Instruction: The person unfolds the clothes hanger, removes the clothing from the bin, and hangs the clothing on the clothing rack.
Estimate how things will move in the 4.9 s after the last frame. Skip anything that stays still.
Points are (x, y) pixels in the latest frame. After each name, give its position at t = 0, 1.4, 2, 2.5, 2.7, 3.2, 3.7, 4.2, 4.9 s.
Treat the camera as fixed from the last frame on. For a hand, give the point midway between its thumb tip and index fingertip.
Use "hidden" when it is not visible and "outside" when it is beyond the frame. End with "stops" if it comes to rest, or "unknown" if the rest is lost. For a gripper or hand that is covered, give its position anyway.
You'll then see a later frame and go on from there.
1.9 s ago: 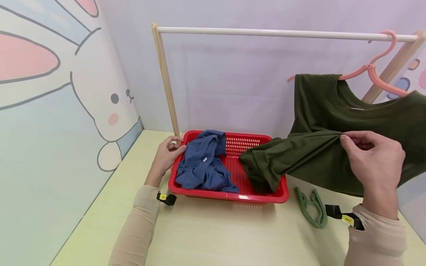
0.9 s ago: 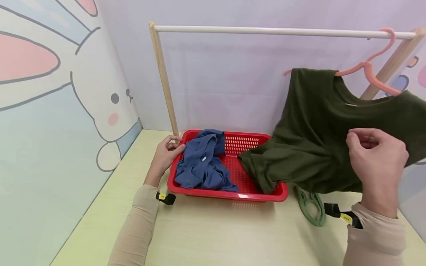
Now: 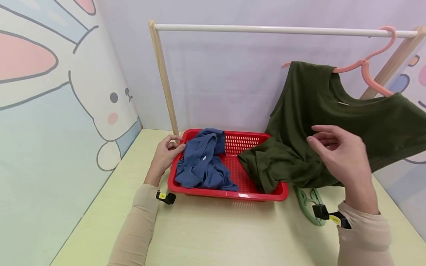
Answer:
dark green sleeveless shirt: (329, 124) (332, 133) (334, 131) (340, 124) (343, 125) (343, 124) (342, 124) (335, 132) (335, 132)
right hand: (314, 135) (274, 160) (296, 147) (332, 138) (339, 137) (342, 136) (341, 137) (339, 130) (345, 128)

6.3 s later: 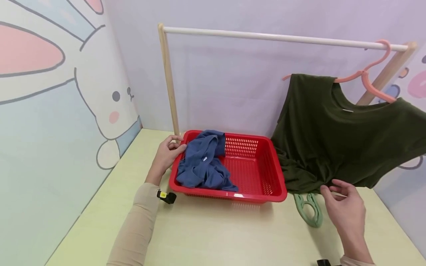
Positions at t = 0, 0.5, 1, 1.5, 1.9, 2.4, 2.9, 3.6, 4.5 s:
green folding hanger: (308, 207) (308, 207) (308, 207) (308, 206) (307, 205) (309, 204) (315, 203) (327, 181) (303, 129)
right hand: (334, 184) (322, 194) (318, 198) (315, 198) (312, 205) (314, 206) (322, 207) (334, 183) (309, 129)

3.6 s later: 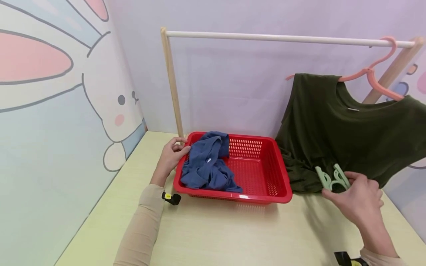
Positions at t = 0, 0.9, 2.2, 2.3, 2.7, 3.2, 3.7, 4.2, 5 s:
green folding hanger: (333, 182) (307, 129) (293, 132) (292, 132) (285, 132) (267, 136) (253, 143) (246, 152) (247, 157)
left hand: (188, 145) (188, 145) (187, 133) (192, 131) (221, 129) (239, 137) (242, 140) (240, 140) (237, 139)
right hand: (340, 184) (314, 129) (298, 132) (297, 132) (289, 134) (270, 138) (255, 144) (260, 141) (265, 146)

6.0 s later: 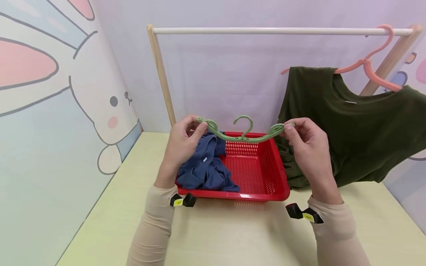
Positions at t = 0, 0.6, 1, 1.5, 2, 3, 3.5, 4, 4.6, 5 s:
left hand: (207, 125) (209, 133) (211, 138) (211, 138) (213, 143) (216, 146) (219, 147) (224, 151) (227, 147) (225, 147)
right hand: (288, 126) (296, 123) (296, 123) (295, 123) (287, 127) (268, 152) (270, 148) (270, 148) (264, 149) (269, 147)

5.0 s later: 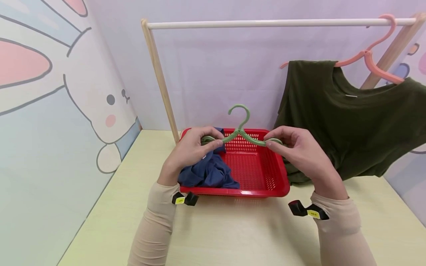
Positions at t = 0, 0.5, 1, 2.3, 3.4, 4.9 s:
green folding hanger: (239, 131) (238, 129) (238, 127) (234, 124) (217, 122) (222, 122)
left hand: (224, 144) (222, 142) (222, 139) (218, 136) (200, 132) (206, 131)
right hand: (268, 143) (268, 141) (270, 134) (281, 126) (283, 139) (282, 146)

